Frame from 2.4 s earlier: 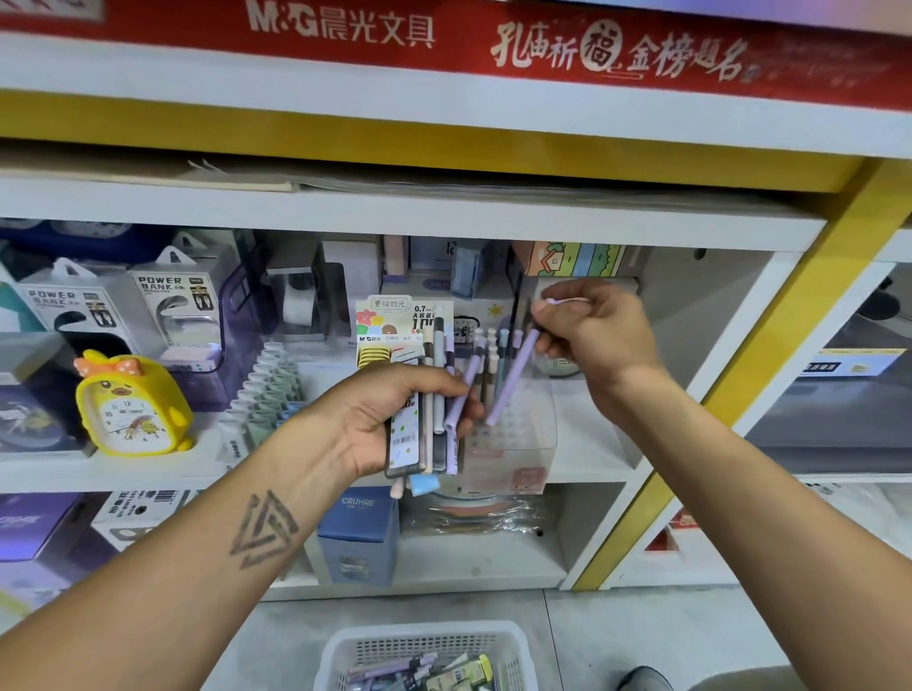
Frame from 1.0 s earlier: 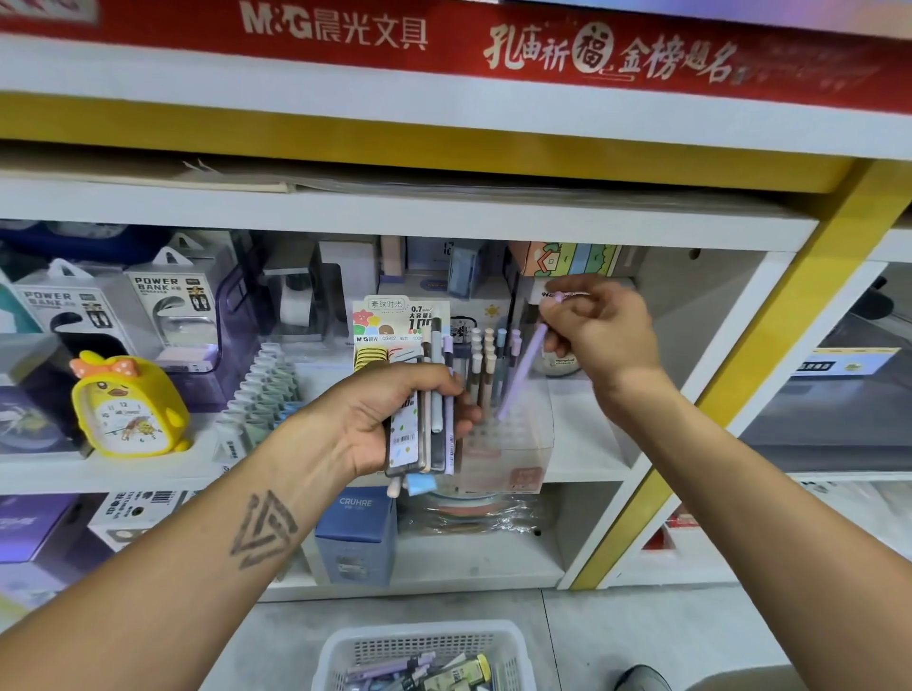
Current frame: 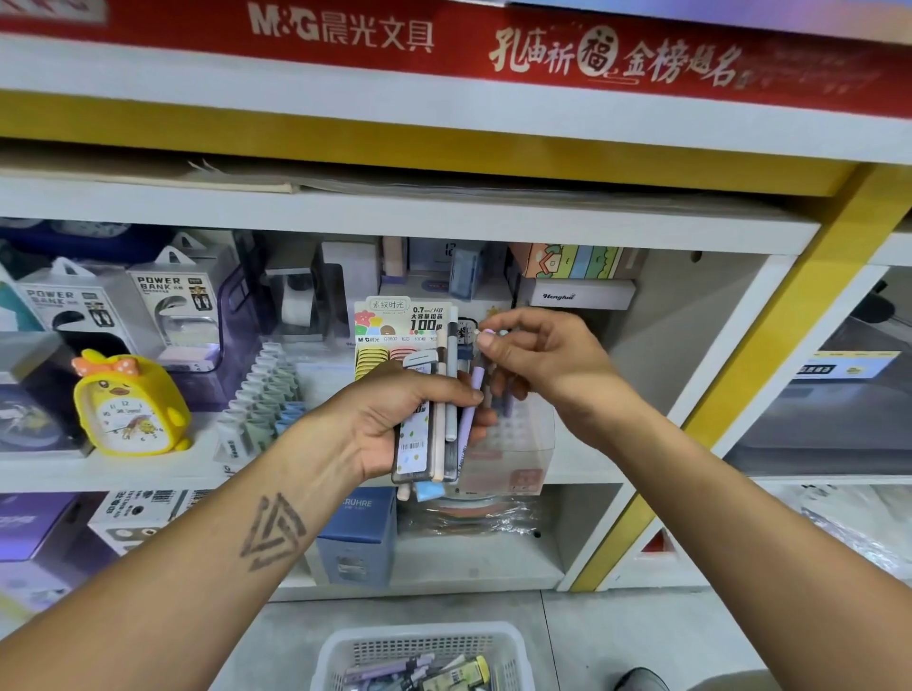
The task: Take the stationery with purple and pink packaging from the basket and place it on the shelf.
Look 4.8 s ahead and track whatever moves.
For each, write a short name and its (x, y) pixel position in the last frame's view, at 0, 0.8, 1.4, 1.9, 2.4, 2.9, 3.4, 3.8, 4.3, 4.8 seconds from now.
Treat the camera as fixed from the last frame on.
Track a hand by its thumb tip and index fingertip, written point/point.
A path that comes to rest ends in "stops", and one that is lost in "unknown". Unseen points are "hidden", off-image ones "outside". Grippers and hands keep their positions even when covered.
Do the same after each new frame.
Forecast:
purple pen: (470, 406) (515, 381) (513, 382) hidden hidden hidden (514, 373) hidden hidden hidden
grey pen: (452, 385) (460, 386) (462, 382) (480, 396) (487, 391) (474, 399) hidden hidden hidden hidden
pale pink pen: (439, 419) (442, 415) (444, 419) (451, 434) (419, 413) (430, 417) (530, 373) (509, 377) (487, 400) hidden
white-capped pencil lead case: hidden hidden hidden hidden hidden hidden (432, 427) (443, 420) (450, 418) (457, 409)
white-capped pencil lead case: (413, 427) (410, 426) (409, 428) (411, 438) (387, 420) (386, 426) (399, 424) (401, 423) (405, 424) (411, 426)
blue eraser: (429, 490) (422, 489) (419, 488) (417, 502) (401, 478) (402, 486) (416, 483) (417, 478) (418, 480) (425, 482)
left hand: (481, 413)/(490, 396) (470, 400)/(470, 398) (475, 397)/(476, 392) (483, 402)/(489, 397) (443, 384)/(439, 387) (451, 393)/(454, 393) (456, 391)/(462, 385) (456, 385)/(462, 383) (456, 377)/(459, 377) (462, 364)/(463, 363)
right hand: (483, 341)/(482, 335) (525, 349)/(530, 348) (518, 364)/(518, 372) (514, 327)/(511, 323) (497, 356)/(503, 343) (481, 367)/(476, 362) (556, 313)/(551, 302) (523, 345)/(525, 335) (487, 377)/(490, 369) (470, 360)/(467, 346)

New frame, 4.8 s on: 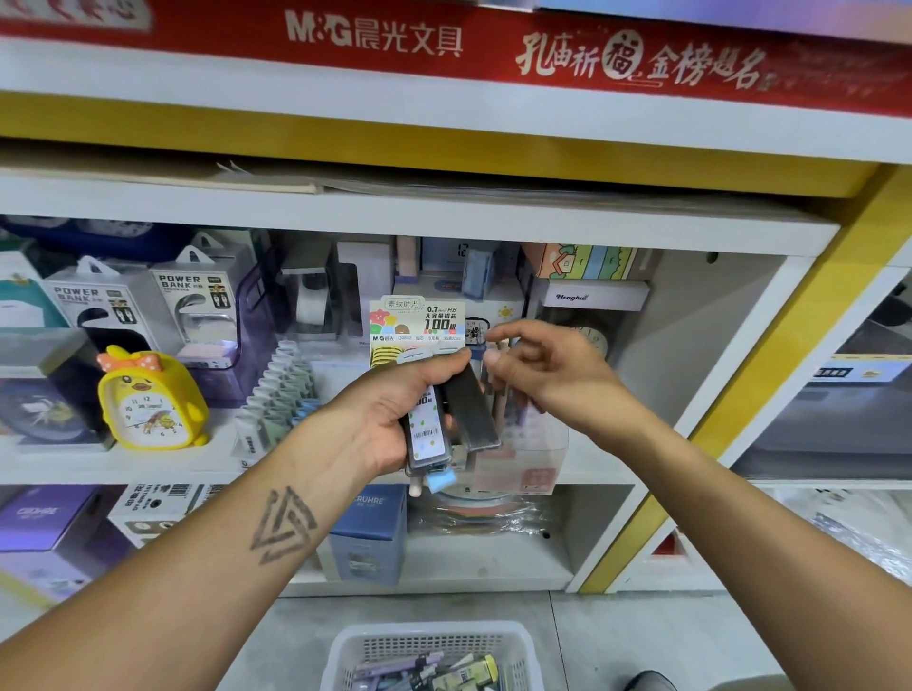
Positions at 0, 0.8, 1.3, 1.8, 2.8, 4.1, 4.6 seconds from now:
white-capped pencil lead case: (472, 407) (486, 363) (453, 414) hidden hidden hidden hidden
white-capped pencil lead case: (426, 423) (381, 410) (375, 405) (403, 425) (447, 415) hidden hidden
white-capped pencil lead case: hidden hidden hidden hidden (378, 408) (376, 387) (428, 403)
blue eraser: (440, 479) (396, 463) (391, 471) (403, 503) (398, 464) (383, 457) (392, 446)
left hand: (478, 363)/(478, 362) (428, 344)/(411, 366) (385, 328)/(404, 367) (396, 326)/(448, 372) (368, 328)/(394, 363) (352, 308)/(403, 345) (392, 334)/(436, 381)
right hand: (485, 359)/(482, 345) (510, 344)/(509, 335) (462, 375)/(457, 361) (399, 405)/(411, 373) (425, 380)/(431, 380) (392, 455)/(399, 426) (442, 380)/(430, 345)

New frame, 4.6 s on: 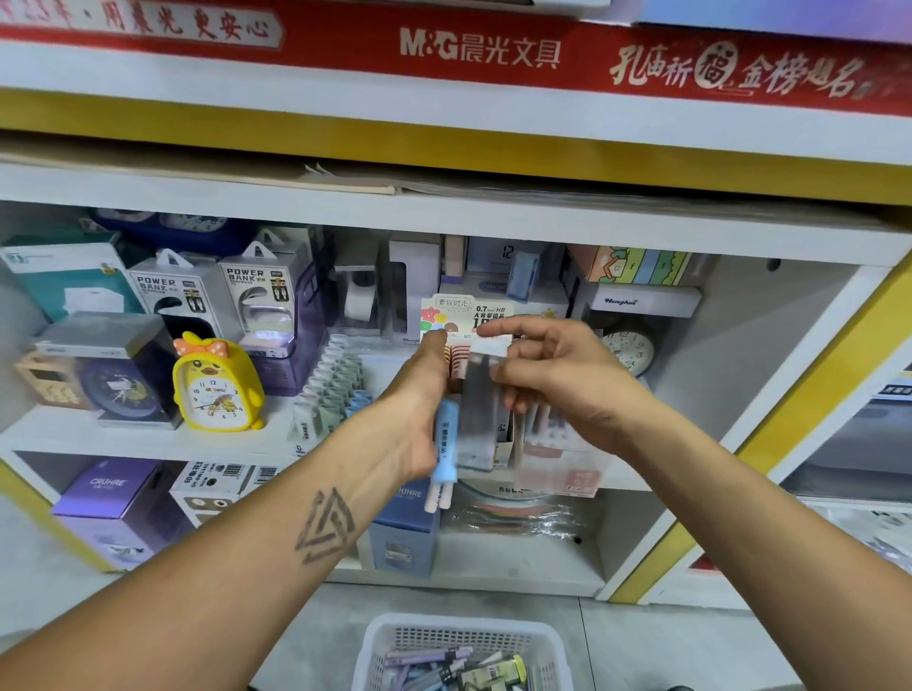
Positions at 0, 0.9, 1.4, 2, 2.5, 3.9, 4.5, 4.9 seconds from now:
white-capped pencil lead case: (480, 399) (508, 399) (495, 414) hidden hidden hidden (490, 407) hidden
blue eraser: (446, 439) (461, 406) (429, 398) (378, 395) (369, 387) (360, 418) stops
pale pink pen: (446, 493) (448, 421) (413, 402) (346, 390) (271, 411) (276, 400) (527, 381) (566, 396)
pale pink pen: (433, 494) (435, 423) (398, 408) (325, 397) (252, 422) (249, 417) (420, 406) (515, 397)
left hand: (447, 331)/(489, 378) (441, 403)/(455, 383) (420, 393)/(427, 378) (350, 375)/(344, 349) (271, 380)/(273, 368) (288, 393)/(298, 378) (450, 362)/(456, 351) (517, 355)/(531, 355)
right hand: (495, 378)/(483, 343) (527, 372)/(501, 351) (501, 393)/(473, 382) (387, 420)/(372, 355) (380, 354)/(383, 356) (352, 360)/(337, 360) (561, 311)/(573, 299) (570, 370)/(581, 367)

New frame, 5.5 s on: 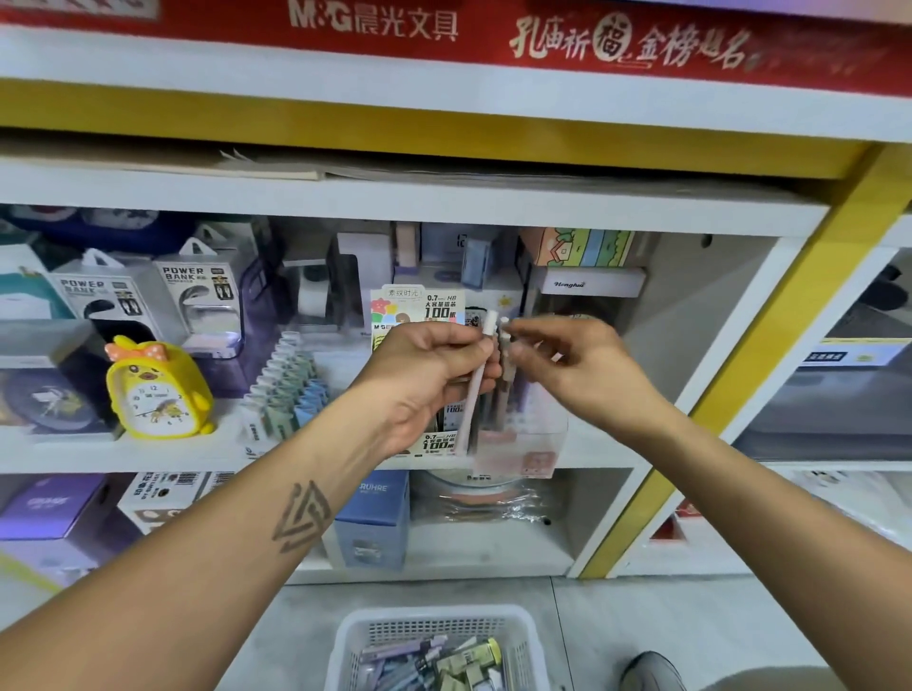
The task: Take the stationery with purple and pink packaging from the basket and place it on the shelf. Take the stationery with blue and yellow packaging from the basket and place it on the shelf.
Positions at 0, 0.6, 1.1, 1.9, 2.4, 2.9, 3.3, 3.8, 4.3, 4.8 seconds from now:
pale pink pen: (476, 382) (509, 375) (519, 392) (518, 390) (511, 395) (505, 396) (505, 396) (505, 396) hidden hidden
left hand: (491, 355)/(495, 345) (513, 438)/(499, 341) (497, 442)/(486, 343) (496, 436)/(479, 336) (491, 437)/(474, 337) (495, 439)/(474, 340) (467, 439)/(464, 343) outside/(390, 678) outside/(399, 642) outside/(409, 683)
right hand: (511, 347)/(502, 328) (545, 324)/(547, 315) (524, 365)/(532, 364) (528, 358)/(525, 357) (521, 367)/(519, 364) (511, 432)/(524, 413) (506, 426)/(523, 430) outside/(467, 683) outside/(485, 638) outside/(454, 667)

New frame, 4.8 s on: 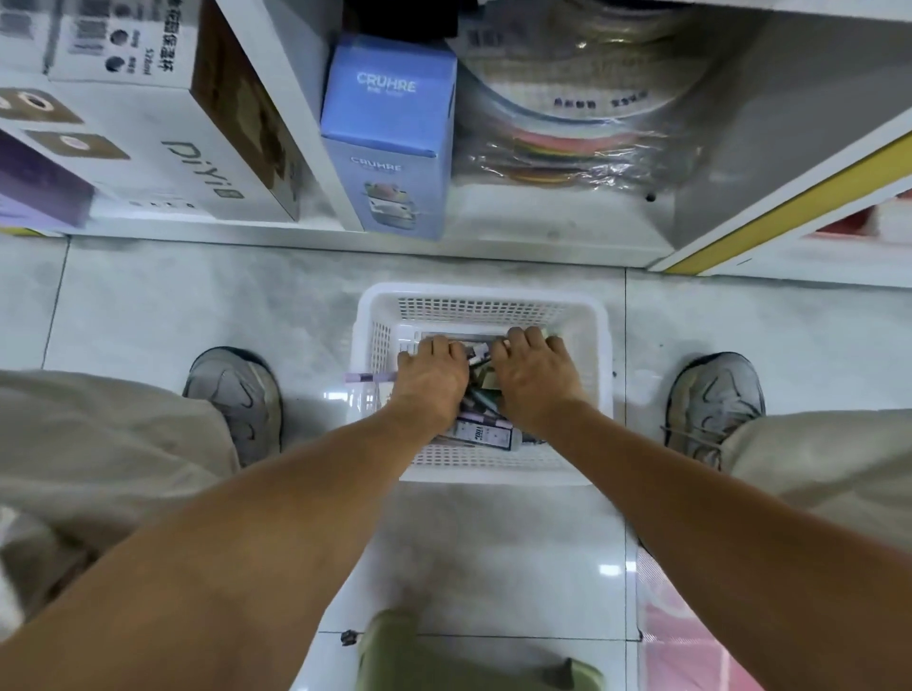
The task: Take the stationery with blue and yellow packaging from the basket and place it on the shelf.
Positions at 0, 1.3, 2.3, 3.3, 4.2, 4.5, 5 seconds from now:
bunch of blue and grey pens: hidden (471, 318) (462, 365) hidden hidden hidden hidden
left hand: (445, 403)/(448, 355) (487, 336)/(481, 328) (484, 363)/(486, 355) unknown
right hand: (499, 390)/(500, 347) (529, 359)/(518, 360) (507, 350)/(500, 343) unknown

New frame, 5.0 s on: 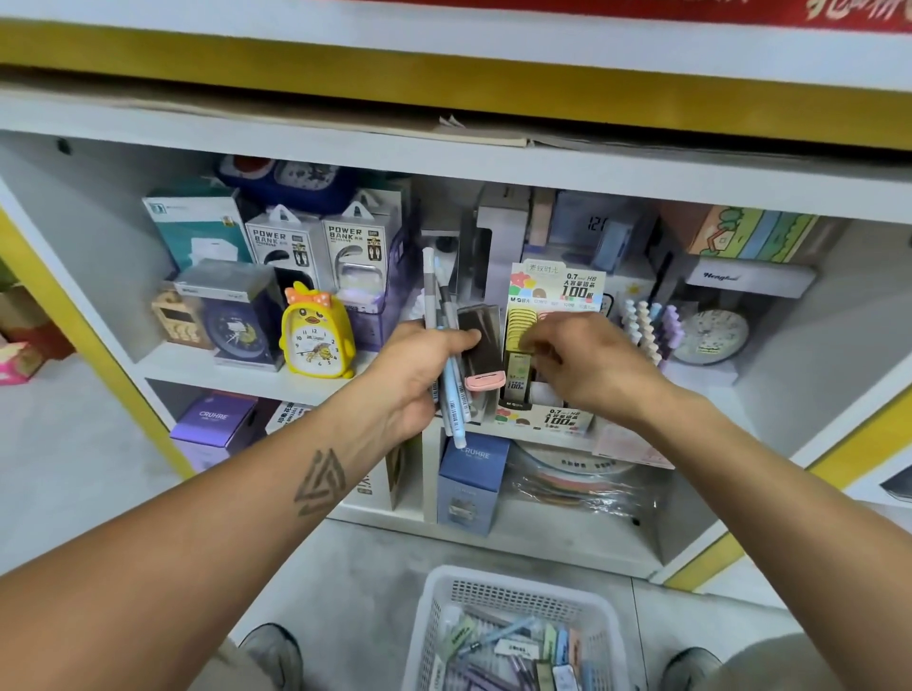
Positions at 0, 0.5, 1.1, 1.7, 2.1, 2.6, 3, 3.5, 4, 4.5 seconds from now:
bunch of blue and grey pens: (446, 353) (448, 359) (465, 357) (419, 338) (430, 343) (466, 358) (435, 339) (461, 355) (450, 353) (483, 362)
yellow pencil lead case: hidden (488, 354) (526, 348) (528, 361) (524, 371) (522, 375) stops
pink pencil lead case: (482, 349) (481, 338) (470, 332) (461, 327) (474, 339) (517, 352) (563, 341) (551, 372) hidden hidden
pink pencil lead case: hidden (481, 347) hidden hidden hidden hidden (474, 338) (507, 351) (566, 335) (555, 375)
left hand: (481, 341)/(467, 336) (475, 336)/(494, 345) (510, 333)/(532, 348) (461, 331)/(464, 325) (476, 345)/(477, 341) (517, 353)/(524, 350) (478, 341)/(482, 339) (511, 353)/(519, 353) (492, 350)/(492, 356) (528, 359)/(533, 363)
right hand: (533, 352)/(516, 339) (481, 359)/(477, 336) (537, 314)/(526, 318) (536, 333)/(533, 320) (527, 350)/(533, 342) (533, 320)/(540, 310) (571, 312)/(570, 302) (545, 316)/(542, 316) (583, 308)/(588, 292) (564, 319)/(560, 318)

